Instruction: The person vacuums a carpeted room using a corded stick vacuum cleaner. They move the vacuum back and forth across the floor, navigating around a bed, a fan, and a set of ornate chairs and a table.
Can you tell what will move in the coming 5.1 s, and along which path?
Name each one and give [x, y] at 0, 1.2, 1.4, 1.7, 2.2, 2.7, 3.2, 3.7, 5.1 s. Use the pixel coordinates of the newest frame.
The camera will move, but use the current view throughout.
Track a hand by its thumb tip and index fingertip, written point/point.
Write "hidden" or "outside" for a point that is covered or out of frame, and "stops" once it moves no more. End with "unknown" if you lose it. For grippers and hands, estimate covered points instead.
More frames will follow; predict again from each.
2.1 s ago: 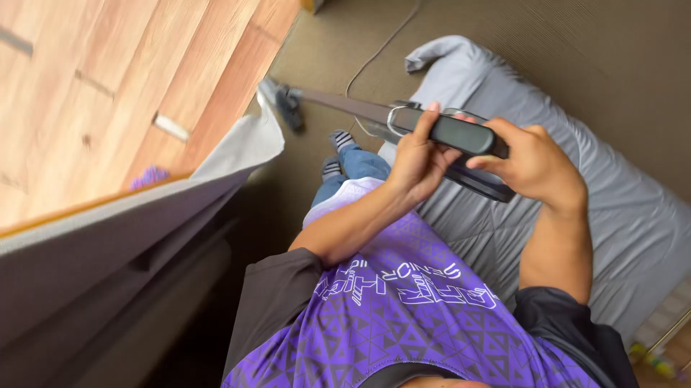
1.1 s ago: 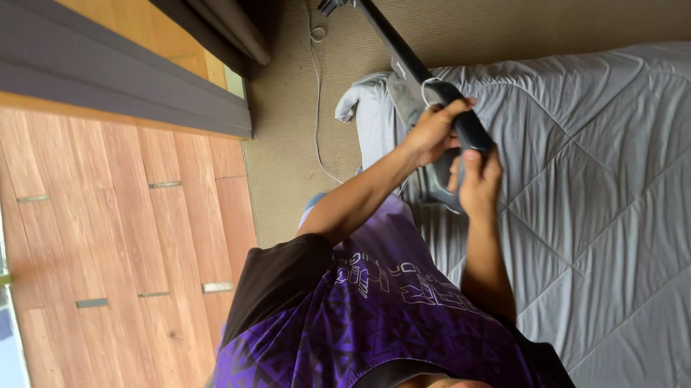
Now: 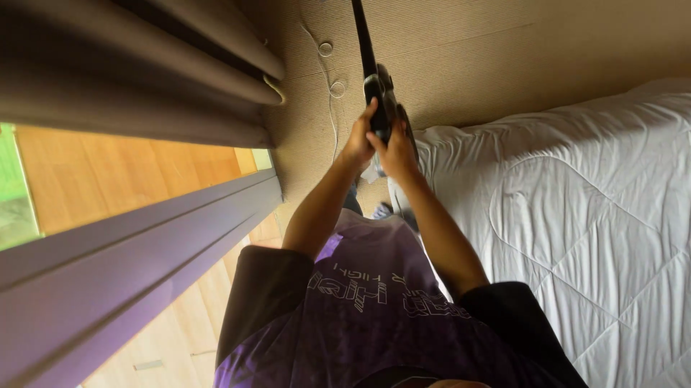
dark grey stick vacuum cleaner: [378, 92] [370, 153] [343, 117] [294, 58] [331, 82] [346, 95] [311, 96] [335, 98] [361, 57]
white power cord: [331, 97] [331, 97] [331, 97] [331, 97] [331, 97] [331, 97] [331, 97] [309, 175] [345, 103]
left hand: [379, 92]/[394, 103] [386, 174]/[390, 175] [351, 134]/[359, 137] [297, 72]/[309, 78] [349, 93]/[360, 102] [317, 120]/[324, 129] [380, 187]/[364, 159] [285, 182]/[293, 178] [258, 113]/[258, 117]
right hand: [364, 133]/[392, 113] [367, 200]/[382, 182] [337, 166]/[359, 148] [286, 110]/[312, 97] [331, 131]/[358, 115] [354, 135]/[370, 129] [327, 80]/[331, 71] [358, 83]/[360, 86] [408, 80]/[412, 86]

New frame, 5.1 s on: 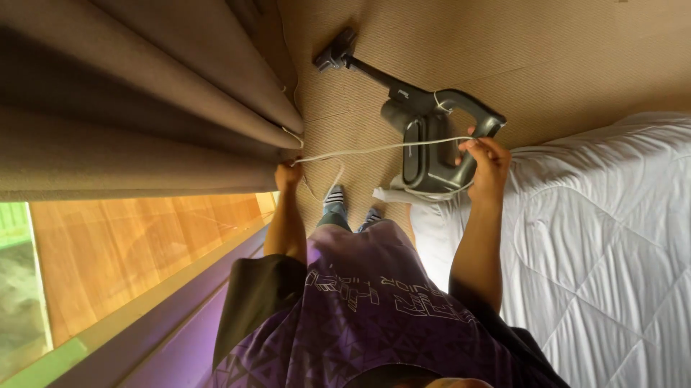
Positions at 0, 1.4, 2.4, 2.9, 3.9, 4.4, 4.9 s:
dark grey stick vacuum cleaner: [423, 119] [461, 135] [454, 137] [452, 130] [402, 128] [345, 80] [331, 109]
white power cord: [378, 149] [524, 163] [526, 148] [486, 153] [443, 180] [344, 98] [309, 115]
left hand: [300, 162]/[298, 164] [363, 158]/[363, 160] [428, 115]/[437, 98] [383, 160]/[381, 143] [387, 151]/[384, 161] [351, 78]/[361, 104] [355, 116]/[355, 125]
right hand: [468, 138]/[470, 142] [487, 153]/[481, 156] [508, 133]/[487, 159] [506, 137]/[487, 156] [409, 168]/[432, 125] [343, 115]/[355, 89] [343, 160]/[350, 128]

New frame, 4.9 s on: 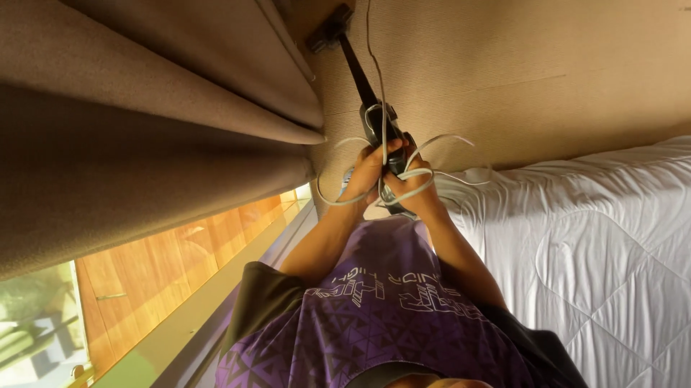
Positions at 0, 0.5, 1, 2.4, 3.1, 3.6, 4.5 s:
dark grey stick vacuum cleaner: [378, 124] [369, 167] [411, 266] [421, 275] [383, 123] [390, 65] outside
white power cord: [385, 172] [372, 210] [406, 297] [427, 311] [397, 182] [421, 127] outside
left hand: [405, 137]/[400, 141] [367, 171]/[364, 184] [397, 261]/[390, 253] [441, 283]/[429, 279] [408, 143]/[398, 133] [414, 82]/[403, 85] outside
right hand: [384, 176]/[395, 144] [359, 202]/[366, 178] [410, 300]/[416, 277] [415, 300]/[430, 284] [381, 166]/[397, 156] [398, 124]/[413, 95] outside

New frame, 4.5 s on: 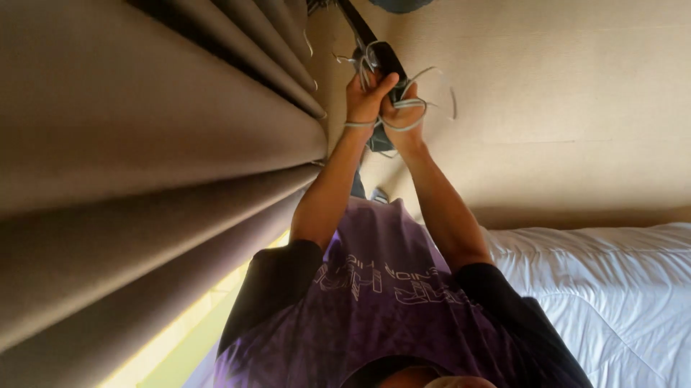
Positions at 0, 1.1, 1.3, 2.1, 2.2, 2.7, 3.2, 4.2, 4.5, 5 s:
dark grey stick vacuum cleaner: [380, 65] outside outside outside outside outside outside outside outside outside
white power cord: [397, 113] [387, 38] [378, 5] outside outside outside outside outside outside outside
left hand: [394, 79]/[383, 75] outside outside outside outside outside outside outside outside outside
right hand: [385, 95]/[398, 90] [356, 33]/[375, 27] outside outside outside outside outside outside outside outside

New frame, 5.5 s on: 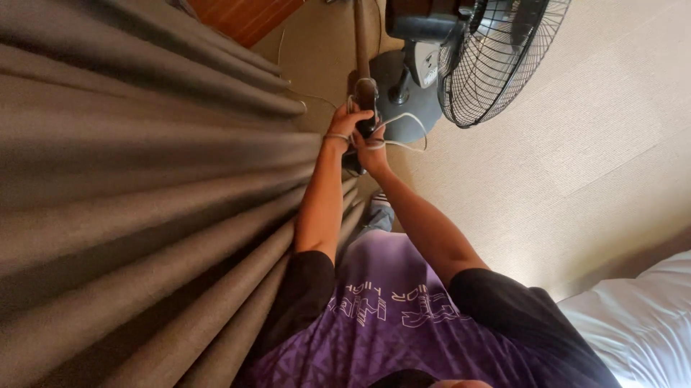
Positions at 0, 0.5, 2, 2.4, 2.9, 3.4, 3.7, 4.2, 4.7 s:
dark grey stick vacuum cleaner: [366, 99] [385, 143] outside outside [623, 378] [590, 314] [584, 314] [557, 294] [571, 304]
white power cord: [380, 140] [400, 194] outside outside outside outside outside [590, 364] [425, 277]
left hand: [382, 112]/[365, 114] [396, 151]/[374, 151] outside [546, 378]/[529, 373] [540, 339]/[535, 340] [578, 331]/[571, 313] [614, 382]/[594, 345] [561, 356]/[560, 347] [360, 280]/[360, 283]
right hand: [349, 127]/[369, 119] [367, 180]/[388, 166] outside outside outside [553, 361]/[585, 320] [526, 344]/[555, 302] [522, 330]/[538, 285] [533, 336]/[559, 303]

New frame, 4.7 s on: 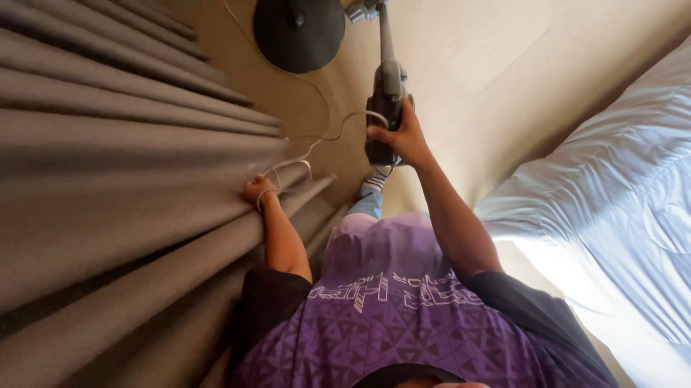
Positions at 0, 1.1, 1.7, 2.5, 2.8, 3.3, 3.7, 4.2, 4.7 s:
dark grey stick vacuum cleaner: [388, 92] [434, 129] [523, 271] [537, 161] [504, 201] [490, 237] [543, 187] [635, 123] [584, 174]
white power cord: [308, 153] [331, 158] stops
left hand: [253, 176]/[256, 182] [457, 139]/[448, 144] [543, 307]/[520, 291] [549, 184]/[535, 180] [502, 223]/[491, 216] [486, 262]/[476, 249] [537, 219]/[519, 209] [667, 115]/[630, 133] [586, 181]/[565, 182]
right hand: [362, 135]/[382, 99] [422, 169]/[440, 157] [477, 289]/[497, 295] [491, 174]/[516, 180] [460, 207]/[481, 217] [445, 239]/[459, 249] [496, 191]/[511, 202] [594, 129]/[605, 147] [524, 182]/[550, 189]

